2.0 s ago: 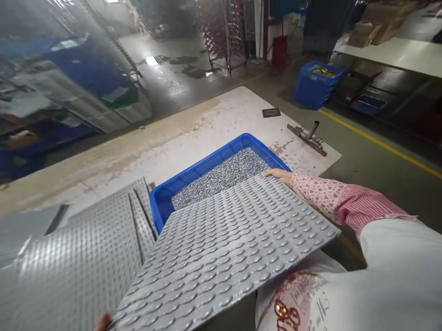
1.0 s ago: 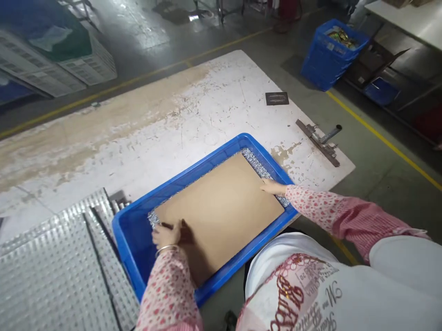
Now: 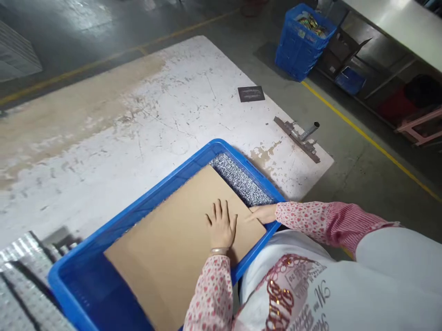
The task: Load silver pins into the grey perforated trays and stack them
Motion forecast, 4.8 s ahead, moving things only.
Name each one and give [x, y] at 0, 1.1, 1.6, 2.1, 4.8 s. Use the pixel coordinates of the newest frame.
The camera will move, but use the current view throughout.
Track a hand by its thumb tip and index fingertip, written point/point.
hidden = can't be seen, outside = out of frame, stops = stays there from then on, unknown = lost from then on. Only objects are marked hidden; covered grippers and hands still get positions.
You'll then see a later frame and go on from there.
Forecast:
grey perforated tray with brown backing: [185, 244] [188, 236] [199, 220] [193, 217] [55, 249]
left hand: [230, 213]/[220, 200] [148, 325]/[147, 318] [138, 320]/[133, 312] [134, 311]/[135, 302] outside
right hand: [243, 223]/[240, 220] [254, 206]/[251, 199] [249, 201]/[251, 197] [245, 199]/[248, 192] [229, 183]/[228, 176]

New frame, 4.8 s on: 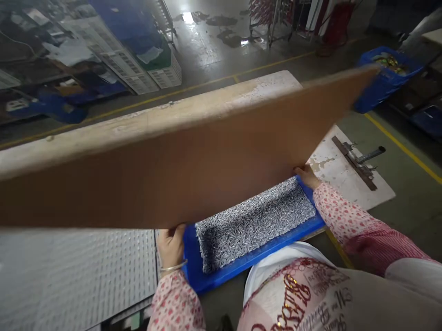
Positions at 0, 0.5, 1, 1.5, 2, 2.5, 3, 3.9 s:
grey perforated tray with brown backing: [200, 165] [241, 191] [236, 191] [252, 208] [257, 215] [261, 203] [237, 204] [236, 196]
left hand: [180, 223]/[178, 221] [198, 235]/[198, 228] [218, 217]/[215, 213] [213, 204]/[212, 199] [218, 208]/[217, 203] [200, 218]/[204, 210] [209, 229]/[203, 226] [198, 207]/[187, 201]
right hand: [291, 168]/[288, 165] [295, 195]/[290, 188] [294, 200]/[287, 199] [280, 186]/[282, 167] [289, 196]/[288, 182] [293, 188]/[295, 174] [277, 221]/[274, 206] [285, 182]/[286, 169]

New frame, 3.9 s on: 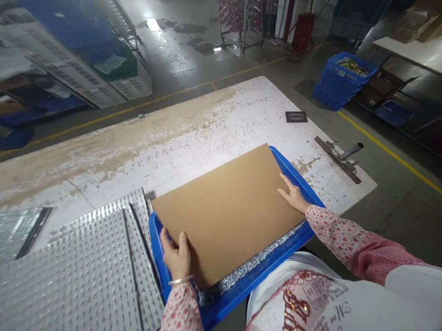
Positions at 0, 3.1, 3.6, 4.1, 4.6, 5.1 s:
grey perforated tray with brown backing: [230, 213] hidden [118, 290] stops
right hand: [279, 191]/[277, 177] [257, 217]/[255, 215] [275, 216]/[271, 215] [277, 191]/[274, 190] [269, 210]/[267, 208] [285, 227]/[283, 227]

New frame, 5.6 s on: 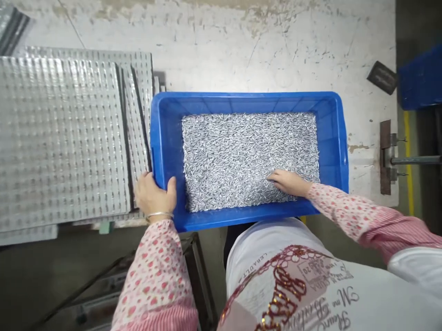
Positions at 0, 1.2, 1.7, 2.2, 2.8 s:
right hand: [276, 183]/[269, 181] [265, 142]/[266, 139] [283, 151]/[283, 149] [305, 172]/[305, 172] [228, 176]/[227, 172]

